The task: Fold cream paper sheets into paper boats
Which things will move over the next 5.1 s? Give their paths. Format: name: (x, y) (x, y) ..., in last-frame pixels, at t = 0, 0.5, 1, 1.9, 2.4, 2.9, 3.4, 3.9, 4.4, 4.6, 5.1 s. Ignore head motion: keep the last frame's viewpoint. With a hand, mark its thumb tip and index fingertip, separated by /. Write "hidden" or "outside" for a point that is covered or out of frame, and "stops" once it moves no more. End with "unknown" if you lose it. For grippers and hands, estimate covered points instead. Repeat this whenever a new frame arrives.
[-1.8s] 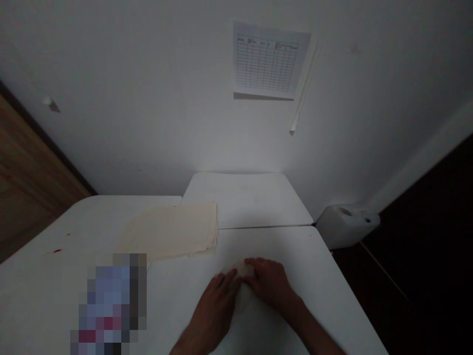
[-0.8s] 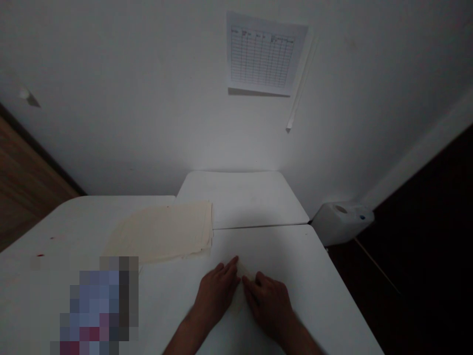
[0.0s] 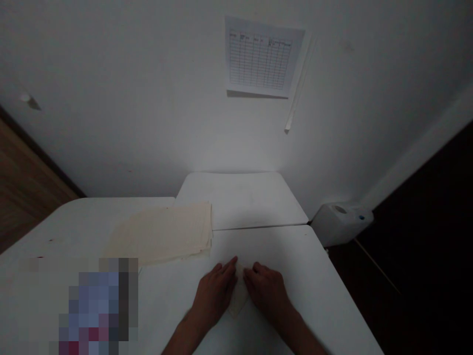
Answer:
left hand: (231, 277)/(240, 265) (232, 277)/(238, 261) (230, 278)/(237, 270) (219, 284)/(224, 277) (221, 282)/(224, 283) (216, 281)/(221, 276) (207, 296)/(221, 289) (215, 295)/(236, 280) (223, 281)/(227, 269) (221, 281)/(225, 264) (222, 281)/(225, 278)
right hand: (250, 277)/(247, 278) (255, 285)/(242, 267) (258, 290)/(254, 286) (254, 279)/(253, 282) (254, 281)/(251, 286) (255, 274)/(251, 274) (254, 284)/(247, 287) (250, 292)/(246, 293) (251, 279)/(245, 266) (251, 279)/(245, 262) (250, 279)/(243, 262)

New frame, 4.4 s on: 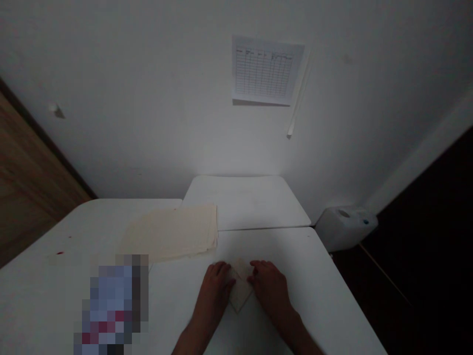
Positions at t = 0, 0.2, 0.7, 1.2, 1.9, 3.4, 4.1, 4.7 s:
left hand: (228, 279)/(232, 268) (227, 280)/(230, 264) (227, 279)/(230, 276) (224, 278)/(229, 270) (220, 277)/(221, 285) (220, 281)/(221, 293) (230, 311)/(237, 278) (237, 306)/(244, 289)
right hand: (255, 278)/(249, 265) (255, 278)/(249, 261) (254, 278)/(248, 261) (253, 276)/(248, 267) (253, 280)/(251, 277) (256, 276)/(251, 275) (256, 280)/(251, 282) (258, 280)/(252, 278)

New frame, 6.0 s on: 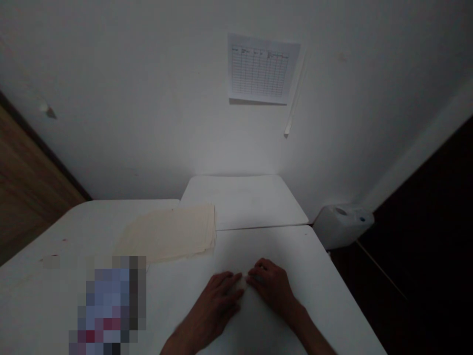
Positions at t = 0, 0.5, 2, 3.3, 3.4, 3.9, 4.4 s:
left hand: (235, 306)/(247, 294) (236, 305)/(247, 297) (235, 306)/(243, 293) (235, 304)/(243, 294) (234, 304)/(242, 293) (232, 303)/(242, 288) (228, 299)/(242, 288)
right hand: (251, 279)/(250, 277) (254, 279)/(249, 278) (247, 284)/(244, 283) (260, 285)/(254, 276) (260, 284)/(255, 277) (242, 283)/(237, 285) (238, 300)/(234, 281)

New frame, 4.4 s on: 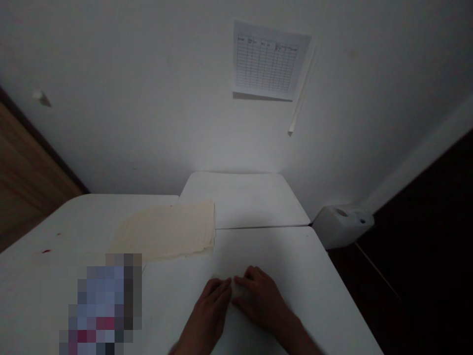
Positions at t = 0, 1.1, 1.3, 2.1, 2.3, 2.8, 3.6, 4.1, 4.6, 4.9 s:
folded cream paper sheet: (234, 291) (231, 290) (230, 290) (231, 291) (234, 292) (234, 290) (231, 275) (230, 273) (235, 278) (235, 282)
left hand: (226, 300)/(241, 289) (219, 305)/(222, 287) (221, 306)/(219, 287) (224, 314)/(226, 287) (225, 313)/(226, 286) (228, 301)/(225, 285) (223, 267)/(222, 259) (225, 272)/(224, 258) (231, 279)/(230, 260) (229, 279)/(233, 263)
right hand: (236, 302)/(233, 281) (234, 308)/(232, 282) (235, 308)/(232, 282) (237, 305)/(235, 282) (246, 296)/(244, 278) (249, 285)/(249, 279) (239, 282)/(242, 285) (240, 283)/(240, 282) (244, 277)/(241, 266) (244, 279)/(238, 270)

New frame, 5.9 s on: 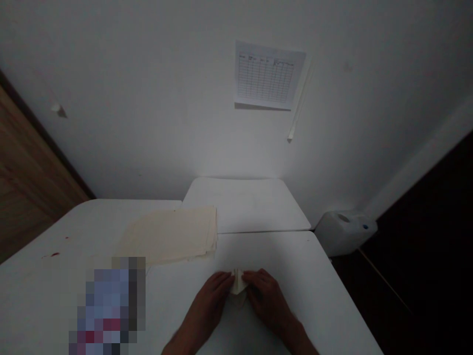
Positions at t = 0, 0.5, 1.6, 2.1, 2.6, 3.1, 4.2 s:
folded cream paper sheet: (238, 283) (237, 288) (238, 295) (240, 292) (241, 292) (243, 293) (235, 296)
left hand: (226, 291)/(237, 278) (223, 295)/(239, 284) (234, 301)/(241, 300) (234, 307)/(241, 298) (234, 305)/(246, 291) (234, 305)/(241, 301) (223, 327)/(230, 300)
right hand: (250, 288)/(241, 280) (248, 290)/(238, 286) (244, 300)/(236, 294) (245, 284)/(238, 282) (247, 290)/(240, 279) (256, 301)/(250, 297) (244, 285)/(235, 276)

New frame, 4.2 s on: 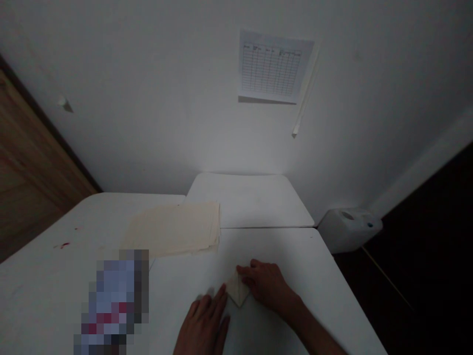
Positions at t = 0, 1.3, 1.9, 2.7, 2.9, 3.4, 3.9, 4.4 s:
folded cream paper sheet: (237, 289) (239, 284) (240, 286) (242, 279) (240, 279) stops
left hand: (225, 317)/(233, 292) (235, 283)/(239, 275) (241, 286)/(241, 284) (243, 288)/(235, 296) (242, 284)/(237, 289) (238, 273)/(242, 273) (229, 273)/(232, 273) (224, 280)/(229, 259)
right hand: (246, 278)/(237, 270) (244, 274)/(244, 270) (243, 269)/(243, 273) (249, 263)/(251, 271) (247, 264)/(248, 271) (243, 272)/(239, 275) (256, 271)/(250, 271) (261, 276)/(256, 272)

